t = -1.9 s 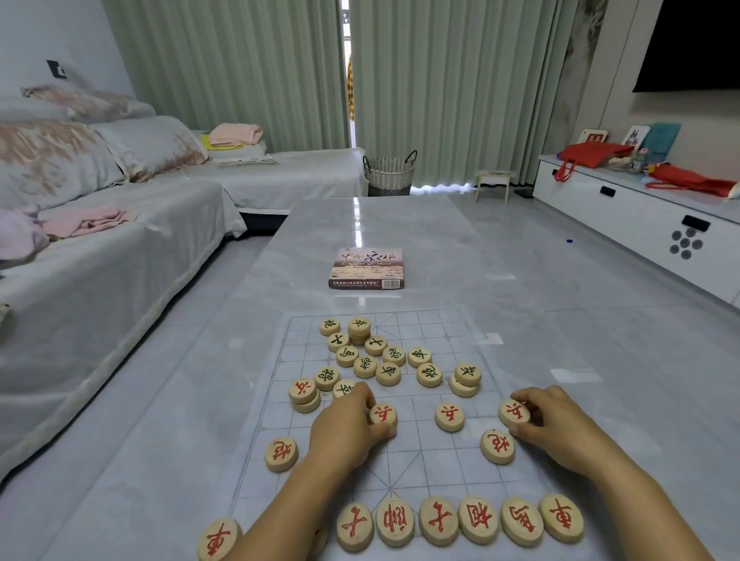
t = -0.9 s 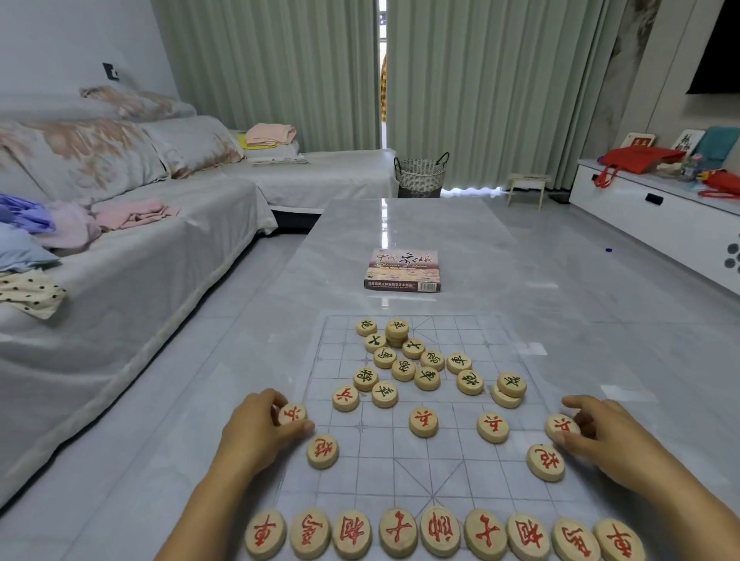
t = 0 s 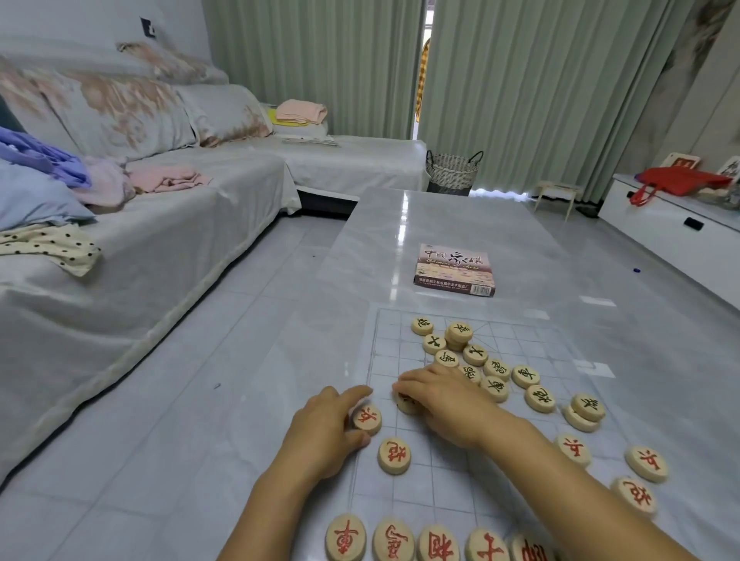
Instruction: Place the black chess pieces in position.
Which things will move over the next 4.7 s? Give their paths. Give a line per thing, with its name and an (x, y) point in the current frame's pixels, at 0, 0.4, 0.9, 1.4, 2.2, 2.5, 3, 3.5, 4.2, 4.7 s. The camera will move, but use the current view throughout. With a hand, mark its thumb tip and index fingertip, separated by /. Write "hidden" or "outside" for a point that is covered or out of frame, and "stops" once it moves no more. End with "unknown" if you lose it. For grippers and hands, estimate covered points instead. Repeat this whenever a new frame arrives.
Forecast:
red soldier chess piece: (406, 399) (427, 422) (432, 425) (431, 426) (425, 429) stops
black soldier chess piece: (587, 406) (587, 406) (587, 406) (587, 406) (587, 406) (587, 406) (617, 398) (597, 406) (587, 400) (534, 408)
black soldier chess piece: (459, 331) (459, 331) (459, 331) (459, 331) (459, 331) (459, 331) (459, 331) (459, 331) (388, 349) hidden
left hand: (371, 424)/(371, 379) (375, 428)/(364, 394) (368, 422)/(369, 386) (368, 421)/(368, 386) (362, 409)/(354, 376) (351, 376)/(347, 360) (382, 381)/(382, 361) (451, 347)/(448, 320) (399, 362)/(390, 339) (460, 330)/(463, 315)
right hand: (422, 391)/(386, 370) (415, 432)/(434, 404) (416, 435)/(433, 409) (416, 434)/(429, 402) (482, 415)/(482, 382) (611, 399)/(614, 378) (615, 401)/(615, 375) (594, 409)/(592, 379) (579, 397)/(574, 362) (527, 400)/(514, 364)

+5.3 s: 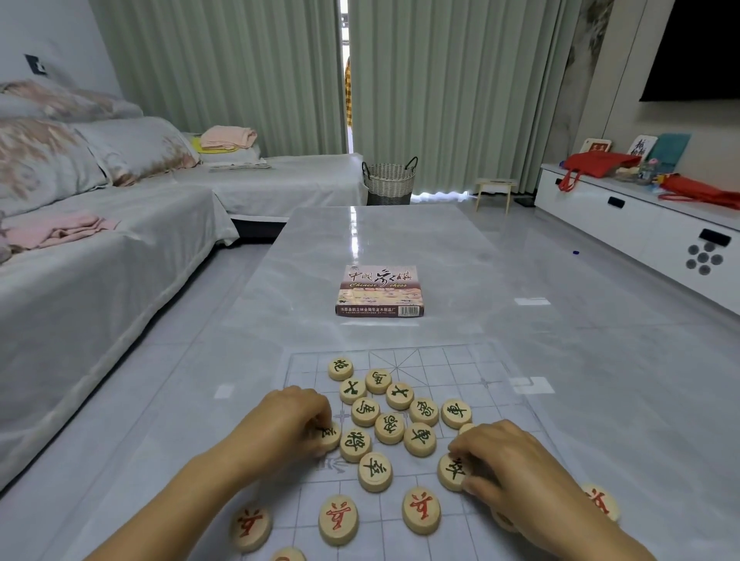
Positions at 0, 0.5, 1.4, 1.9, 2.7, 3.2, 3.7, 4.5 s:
black general chess piece: (355, 444) (355, 444) (366, 448) (391, 344) stops
black advisor chess piece: (353, 390) (353, 390) (353, 390) (353, 390) (353, 390) (353, 390) (353, 390) (364, 348)
black advisor chess piece: (399, 394) (399, 394) (399, 394) (399, 394) (399, 394) (399, 394) (399, 394) (423, 353)
left hand: (338, 429)/(336, 413) (305, 400)/(307, 396) (365, 449)/(390, 424) (400, 346)/(389, 329) (403, 350)/(392, 334) (384, 345)/(379, 323) (340, 391)/(357, 368) (366, 353)/(365, 330)
right hand: (446, 458)/(429, 424) (491, 429)/(476, 395) (496, 424)/(486, 390) (511, 421)/(504, 390) (507, 426)/(505, 395) (507, 427)/(504, 396) (484, 408)/(481, 383) (416, 359)/(417, 338)

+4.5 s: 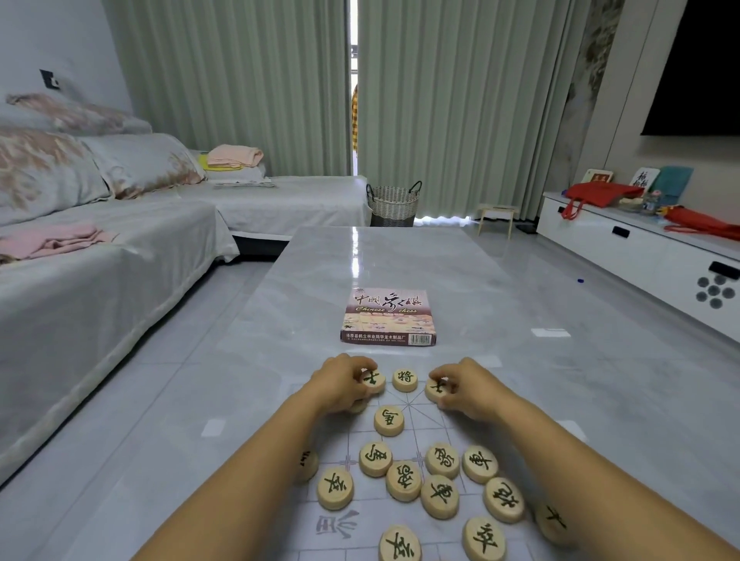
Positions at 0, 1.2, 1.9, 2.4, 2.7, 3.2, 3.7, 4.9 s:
black horse chess piece: (388, 420) (388, 420) (388, 420) (390, 419) (371, 410) (343, 508) (334, 509) (267, 503)
black cannon chess piece: (356, 404) hidden (337, 418) (336, 423) (336, 426) stops
left hand: (374, 387)/(373, 360) (377, 383)/(375, 364) (336, 425)/(345, 401) (401, 422)/(391, 395) (380, 415)/(376, 388) (345, 519)/(363, 480) (341, 523)/(353, 471) (272, 523)/(280, 471)
right hand: (431, 396)/(430, 371) (426, 384)/(429, 363) (536, 459)/(530, 435) (606, 479)/(598, 459) (588, 497)/(575, 455) (555, 514)/(539, 461) (548, 515)/(540, 457) (542, 522)/(532, 473)

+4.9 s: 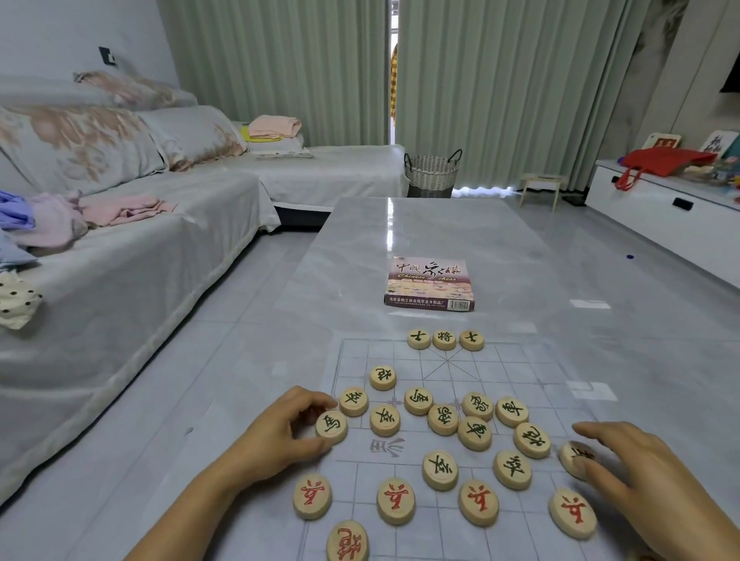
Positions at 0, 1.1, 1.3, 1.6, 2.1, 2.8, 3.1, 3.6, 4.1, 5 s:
black horse chess piece: (331, 426) (330, 421) (330, 421) (331, 420) (333, 374) (368, 334) stops
black horse chess piece: (419, 400) (519, 356) (529, 357) (526, 345) stops
left hand: (335, 441)/(340, 402) (333, 442)/(332, 393) (333, 442)/(335, 391) (334, 442)/(335, 392) (339, 390)/(339, 366) (370, 344)/(371, 321) (376, 339)/(366, 324) (373, 341)/(365, 322) (346, 345)/(348, 342) (371, 409)/(360, 386)
right hand: (566, 458)/(560, 420) (510, 356)/(506, 350) (514, 365)/(540, 355) (509, 351)/(528, 342) (512, 345)/(524, 334) (514, 343)/(522, 334) (514, 343)/(521, 334) (514, 343)/(522, 333) (527, 333)/(539, 321) (436, 367)/(439, 365)

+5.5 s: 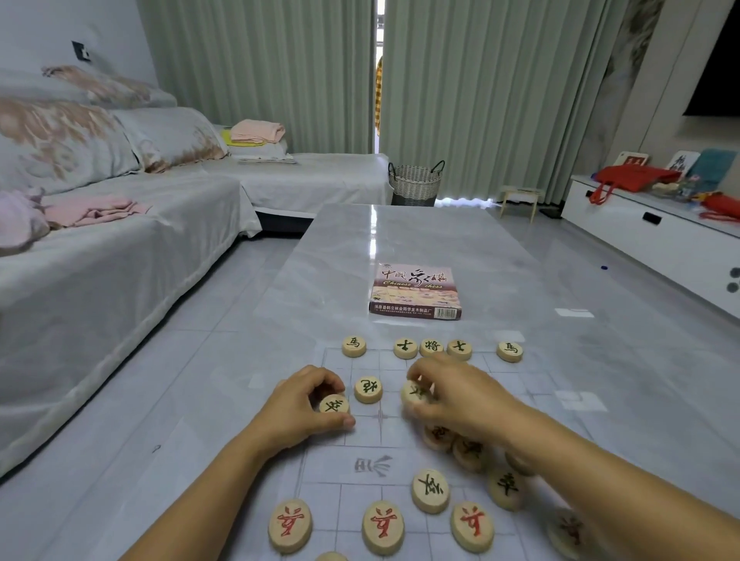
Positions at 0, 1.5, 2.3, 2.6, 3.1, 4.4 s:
black soldier chess piece: (574, 475) (574, 475) (574, 475) (574, 475) (569, 464) (510, 415)
black soldier chess piece: (415, 393) (582, 417) stops
right hand: (406, 396)/(406, 376) (580, 430)/(571, 399) (586, 414)/(580, 391) (590, 413)/(589, 396) (559, 469)/(558, 437) (505, 423)/(494, 392)

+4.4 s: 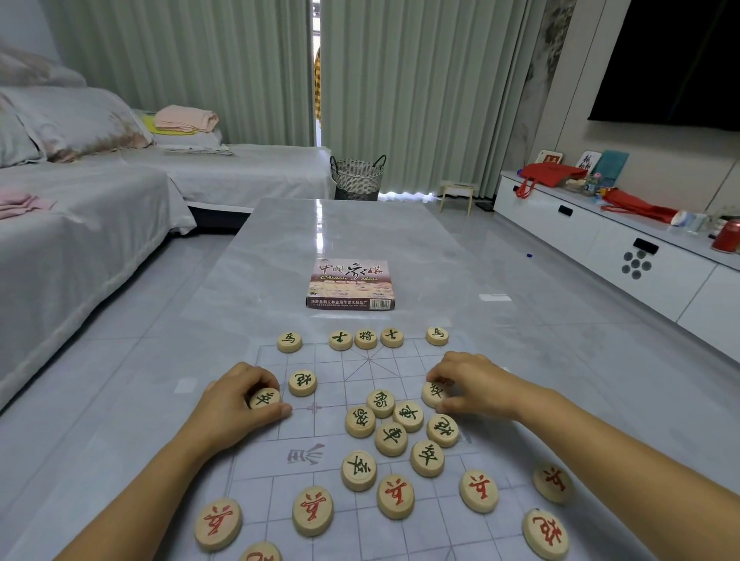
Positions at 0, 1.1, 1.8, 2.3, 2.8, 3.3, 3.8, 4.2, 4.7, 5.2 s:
black soldier chess piece: (265, 400) (264, 400) (265, 400) (266, 401) (268, 402) (208, 398) (243, 412) stops
black cannon chess piece: (302, 382) (302, 382) (302, 382) (302, 382) (302, 382) (302, 382) (302, 382) (304, 382) (272, 374) (284, 381)
black chariot chess piece: (408, 414) (465, 336) stops
left hand: (292, 407)/(279, 389) (289, 405)/(280, 389) (292, 415)/(282, 386) (282, 416)/(270, 387) (290, 417)/(273, 384) (227, 412)/(213, 391) (273, 413)/(250, 370) (304, 380)/(314, 357) (270, 380)/(280, 362) (300, 387)/(283, 374)
right hand: (429, 401)/(421, 374) (457, 342)/(467, 332) (458, 338)/(464, 324) (492, 366)/(491, 359) (497, 359)/(494, 361) stops

